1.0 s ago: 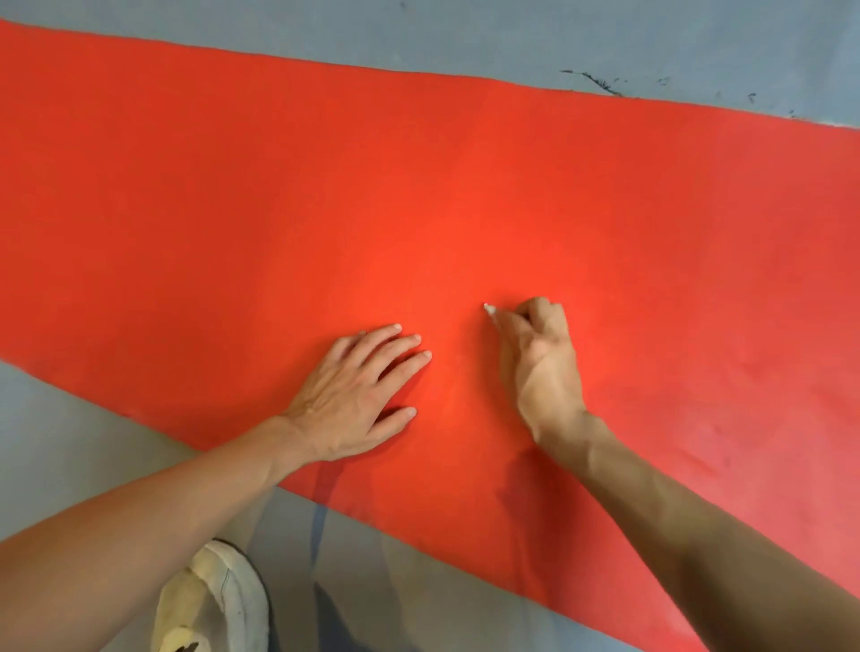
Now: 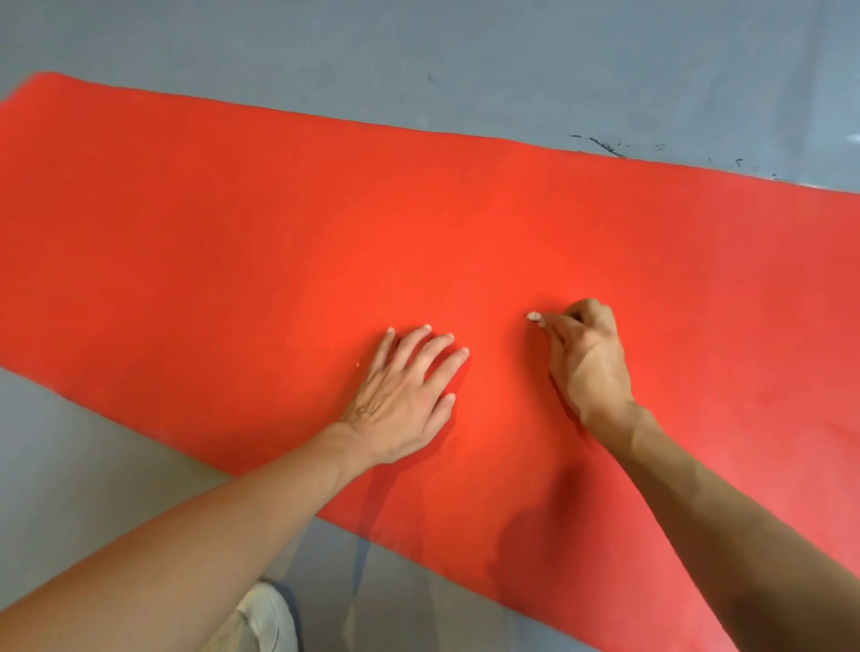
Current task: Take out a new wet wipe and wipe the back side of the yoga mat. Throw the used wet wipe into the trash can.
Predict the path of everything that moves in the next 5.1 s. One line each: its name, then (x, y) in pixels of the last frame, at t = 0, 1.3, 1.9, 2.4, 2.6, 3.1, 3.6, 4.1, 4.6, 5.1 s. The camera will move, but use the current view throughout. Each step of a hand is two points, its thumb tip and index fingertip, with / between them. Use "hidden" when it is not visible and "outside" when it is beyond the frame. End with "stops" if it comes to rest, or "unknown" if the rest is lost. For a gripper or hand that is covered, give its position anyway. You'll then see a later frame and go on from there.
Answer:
twisted dirty wet wipe: (537, 319) (467, 344) (463, 339) outside hidden hidden hidden hidden outside outside
left hand: (448, 396)/(457, 350) (450, 348)/(452, 304) (426, 368)/(428, 317) outside unknown
right hand: (553, 330)/(546, 324) (474, 362)/(463, 340) (479, 352)/(469, 329) outside unknown

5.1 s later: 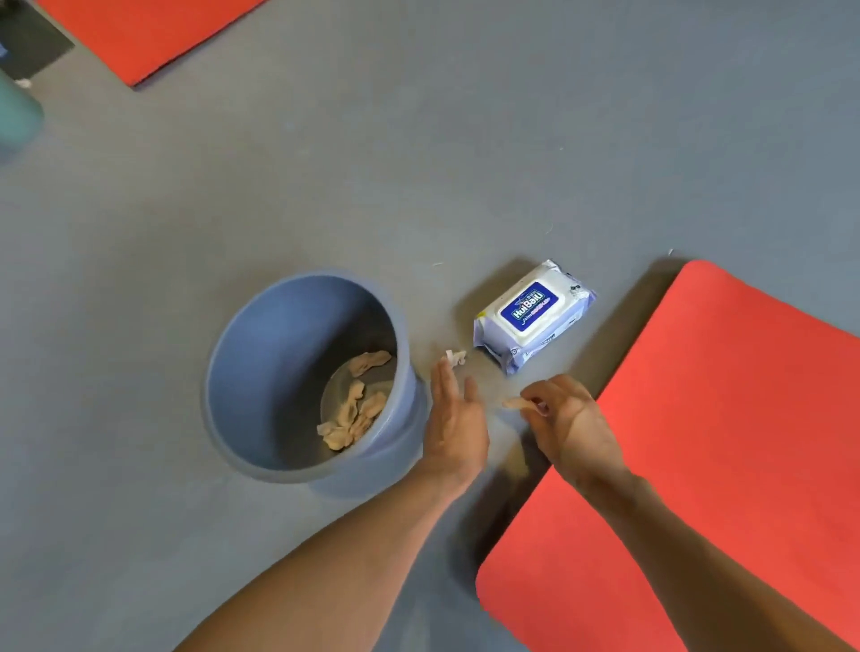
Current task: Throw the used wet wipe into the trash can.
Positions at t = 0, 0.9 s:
twisted dirty wet wipe: (521, 405) (533, 352)
crumpled white wet wipe: (456, 358) (516, 347)
left hand: (464, 409)/(464, 364) (509, 365)/(517, 350)
right hand: (523, 415)/(525, 410) (520, 358)/(508, 333)

